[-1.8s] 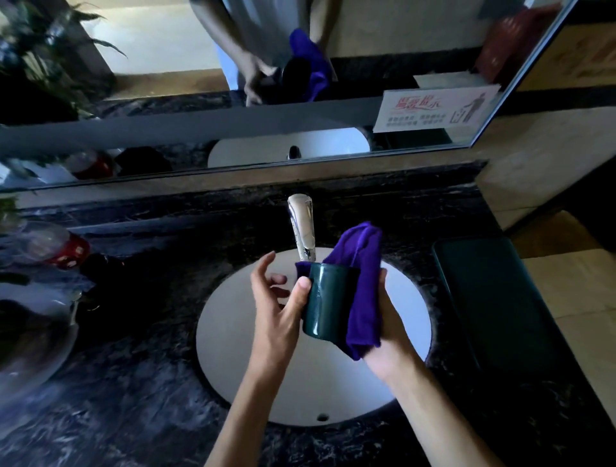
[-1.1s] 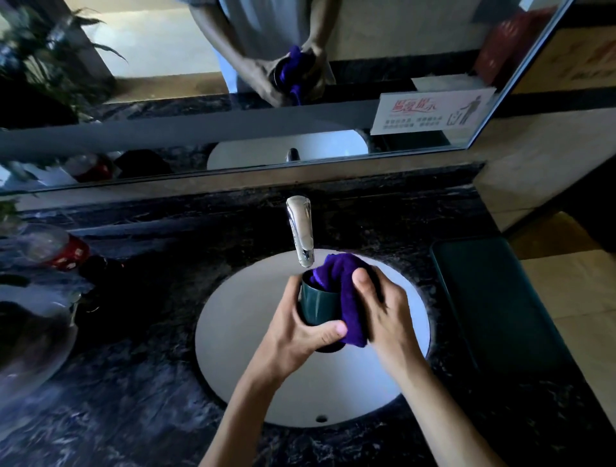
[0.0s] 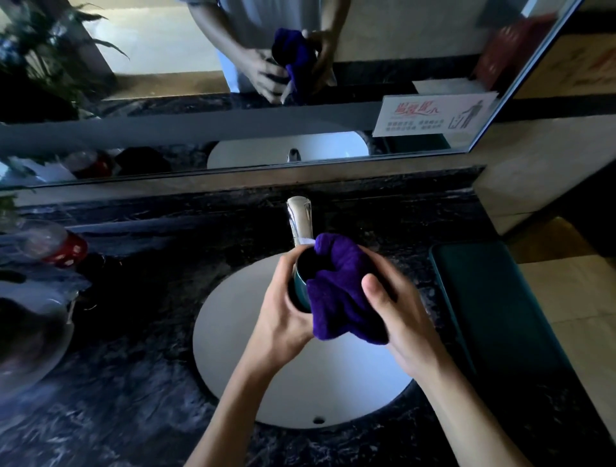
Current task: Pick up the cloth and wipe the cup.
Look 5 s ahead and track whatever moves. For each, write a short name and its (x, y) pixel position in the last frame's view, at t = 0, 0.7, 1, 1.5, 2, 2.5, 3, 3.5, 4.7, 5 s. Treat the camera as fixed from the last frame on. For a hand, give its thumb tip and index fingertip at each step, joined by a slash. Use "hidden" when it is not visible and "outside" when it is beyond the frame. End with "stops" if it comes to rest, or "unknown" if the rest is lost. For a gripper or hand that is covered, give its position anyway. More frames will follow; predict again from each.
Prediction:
dark green cup: (308, 280) (315, 296) (328, 288) (328, 283) (336, 293) (328, 294) (328, 293) (320, 295) (325, 287) (328, 294)
purple cloth: (345, 289) (349, 307) (352, 284) (363, 296) (365, 305) (363, 307) (347, 298) (348, 300) (361, 312) (361, 301)
left hand: (343, 309)/(316, 251) (345, 332)/(318, 274) (347, 314)/(343, 284) (329, 274)/(328, 261) (325, 272)/(330, 269) (314, 257)/(324, 259) (315, 261)/(330, 272) (310, 259)/(318, 274) (318, 253)/(330, 263) (318, 261)/(329, 264)
right hand: (357, 274)/(343, 248) (359, 277)/(335, 277) (329, 292)/(339, 307) (357, 251)/(338, 285) (352, 258)/(343, 302) (342, 274)/(353, 316) (308, 320)/(328, 316) (307, 306)/(341, 321) (334, 277)/(350, 321) (332, 293)/(352, 319)

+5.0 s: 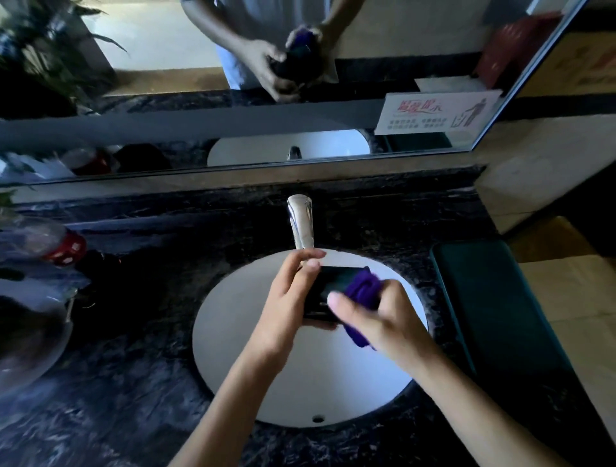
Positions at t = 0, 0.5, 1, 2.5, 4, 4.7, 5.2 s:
dark green cup: (329, 293) (324, 297) (326, 307) (316, 289) (320, 288) (306, 319) (303, 279)
purple cloth: (362, 300) (351, 303) (347, 310) (358, 314) (354, 319) (362, 309) (378, 286)
left hand: (319, 260)/(330, 263) (310, 264)/(326, 275) (318, 273)/(329, 290) (309, 264)/(319, 262) (331, 285)/(328, 258) (299, 284)/(323, 297) (274, 257)/(316, 254)
right hand: (333, 293)/(353, 319) (317, 317)/(329, 323) (319, 330)/(340, 331) (335, 262)/(340, 295) (343, 248)/(314, 270) (357, 295)/(350, 313) (398, 264)/(369, 278)

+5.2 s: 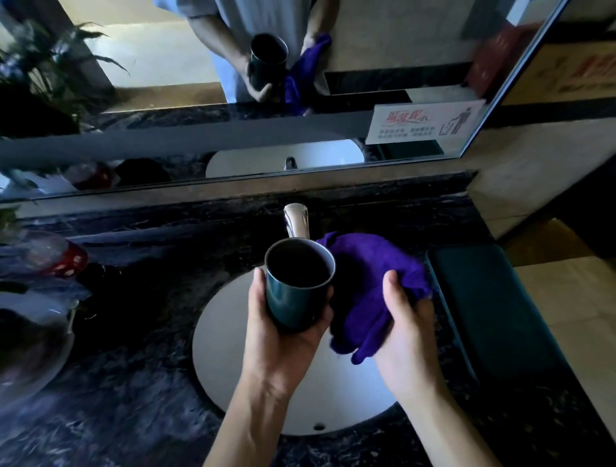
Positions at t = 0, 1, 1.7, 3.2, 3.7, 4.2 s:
dark green cup: (298, 284) (340, 283) (360, 308) (354, 324) (357, 337) (345, 325)
purple cloth: (371, 289) (327, 324) (337, 307) (335, 299) (335, 313) (318, 321)
left hand: (270, 263)/(311, 260) (309, 262)/(345, 274) (338, 279)/(362, 269) (338, 295)/(336, 259) (341, 295)/(347, 266) (321, 287)/(329, 273)
right hand: (389, 267)/(363, 282) (354, 274)/(371, 217) (354, 249)/(379, 287) (339, 247)/(353, 294) (339, 250)/(353, 297) (328, 251)/(333, 296)

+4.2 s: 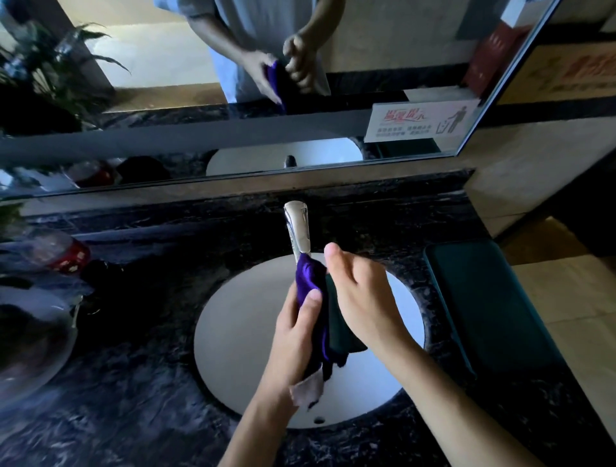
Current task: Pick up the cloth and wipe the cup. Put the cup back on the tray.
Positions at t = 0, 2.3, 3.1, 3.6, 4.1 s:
dark green cup: (345, 316) (315, 312) (356, 449) outside (365, 453)
purple cloth: (318, 313) (369, 356) (438, 444) (415, 450) (412, 449)
left hand: (321, 280)/(328, 266) (336, 337)/(316, 284) (377, 447)/(357, 428) outside/(329, 458) outside/(354, 439)
right hand: (327, 245)/(333, 288) (386, 347)/(364, 333) (455, 466)/(425, 425) outside/(387, 419) outside/(392, 412)

